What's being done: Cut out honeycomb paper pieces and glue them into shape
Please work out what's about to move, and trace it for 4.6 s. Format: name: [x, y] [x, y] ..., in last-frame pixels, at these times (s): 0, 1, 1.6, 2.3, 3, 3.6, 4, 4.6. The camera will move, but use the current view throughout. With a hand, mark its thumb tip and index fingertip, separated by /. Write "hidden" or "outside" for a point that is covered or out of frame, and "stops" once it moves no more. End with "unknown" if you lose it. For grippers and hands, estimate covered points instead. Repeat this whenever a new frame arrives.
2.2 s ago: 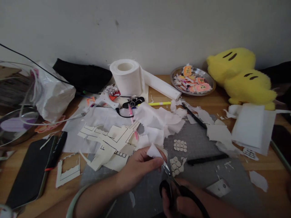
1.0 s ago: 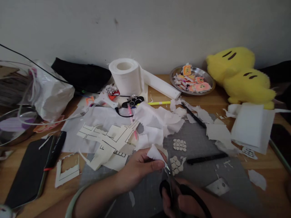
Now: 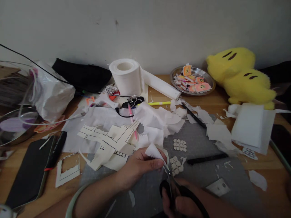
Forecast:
right hand: [176, 204]/[170, 213] [178, 204]/[170, 211] [170, 203]/[172, 208] [177, 205]/[169, 215] [177, 208]/[172, 213] [170, 215]/[170, 214] [181, 202]/outside [182, 211]/outside

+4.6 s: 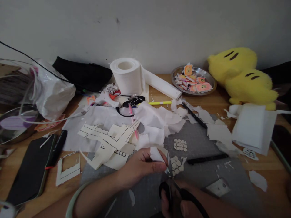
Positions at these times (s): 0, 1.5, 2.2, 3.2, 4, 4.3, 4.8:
left hand: [170, 167]/[166, 168] [170, 166]/[169, 170] [169, 165]/[166, 167] [167, 164]/[166, 163] [171, 168]/[169, 171] [167, 162]/[165, 161] [167, 161]/[167, 167]
right hand: [183, 211]/[169, 217] outside/[169, 214] [178, 209]/[164, 212] [168, 207]/[170, 209] [180, 214]/[167, 214] [168, 204]/[171, 210] [183, 205]/[160, 215]

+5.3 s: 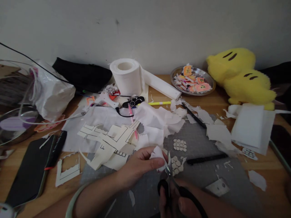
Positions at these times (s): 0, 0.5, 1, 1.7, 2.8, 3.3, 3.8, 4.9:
small white honeycomb paper piece: [157, 154] [157, 155] [157, 157] [157, 156] [156, 155] [156, 155] [157, 155] [161, 159]
left hand: [166, 161]/[167, 163] [169, 166]/[166, 167] [169, 167]/[163, 168] [169, 166]/[166, 168] [167, 164]/[166, 167] [167, 162]/[165, 165] [168, 163]/[164, 170] [161, 164]/[155, 162]
right hand: [181, 203]/[159, 206] [181, 208]/[161, 211] [175, 214]/[166, 213] [180, 207]/[168, 214] [171, 213]/[173, 211] [179, 205]/[164, 214] unknown

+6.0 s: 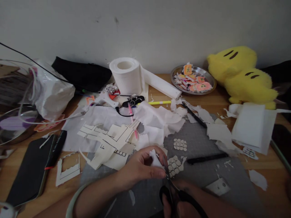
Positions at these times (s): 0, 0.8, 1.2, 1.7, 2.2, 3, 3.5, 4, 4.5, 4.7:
small white honeycomb paper piece: [156, 159] [156, 158] [155, 155] stops
left hand: [167, 175]/[163, 167] [169, 171]/[164, 172] [167, 166]/[162, 163] [170, 169]/[165, 170] [170, 171]/[164, 171] [166, 166]/[164, 166] [168, 171]/[167, 170] [165, 165]/[165, 160] [169, 165]/[166, 169] [169, 165]/[166, 171]
right hand: outside/[169, 217] outside/[173, 217] [171, 198]/[171, 209] [184, 209]/outside outside/[172, 209] [182, 207]/[171, 213] [178, 207]/[170, 208] [171, 208]/[173, 211] [183, 202]/[169, 214] [182, 205]/[168, 213]

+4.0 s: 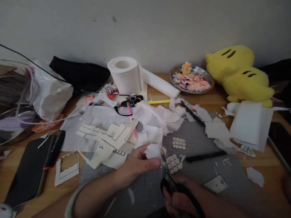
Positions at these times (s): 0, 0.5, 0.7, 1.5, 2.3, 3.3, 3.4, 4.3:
left hand: [163, 163]/[164, 159] [167, 163]/[165, 167] [167, 163]/[165, 169] [168, 166]/[164, 167] [166, 162]/[163, 162] [165, 161]/[164, 161] [165, 161]/[163, 160] [167, 163]/[166, 166]
right hand: [169, 205]/[171, 208] [181, 199]/[168, 211] [180, 201]/[167, 211] [179, 203]/[169, 204] [176, 202]/[169, 206] [166, 200]/[173, 208] [167, 201]/[172, 207] [177, 205]/[165, 207]

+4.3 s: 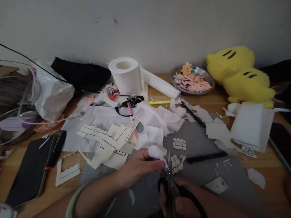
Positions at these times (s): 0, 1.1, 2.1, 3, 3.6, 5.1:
black-handled scissors: [172, 181] [173, 182] [172, 178] [171, 180] [171, 180] [167, 155]
small white honeycomb paper piece: [156, 153] [155, 153] [156, 145] [159, 144] [161, 144] hidden
left hand: [168, 164]/[166, 167] [168, 165]/[166, 166] [161, 152]/[159, 154] [156, 148]/[157, 149] [159, 155]/[160, 147] [154, 158]/[158, 150]
right hand: [177, 206]/[166, 208] [182, 205]/[168, 216] [163, 191]/[161, 205] [170, 197]/[173, 211] [169, 194]/[172, 212] [168, 172]/[168, 152]

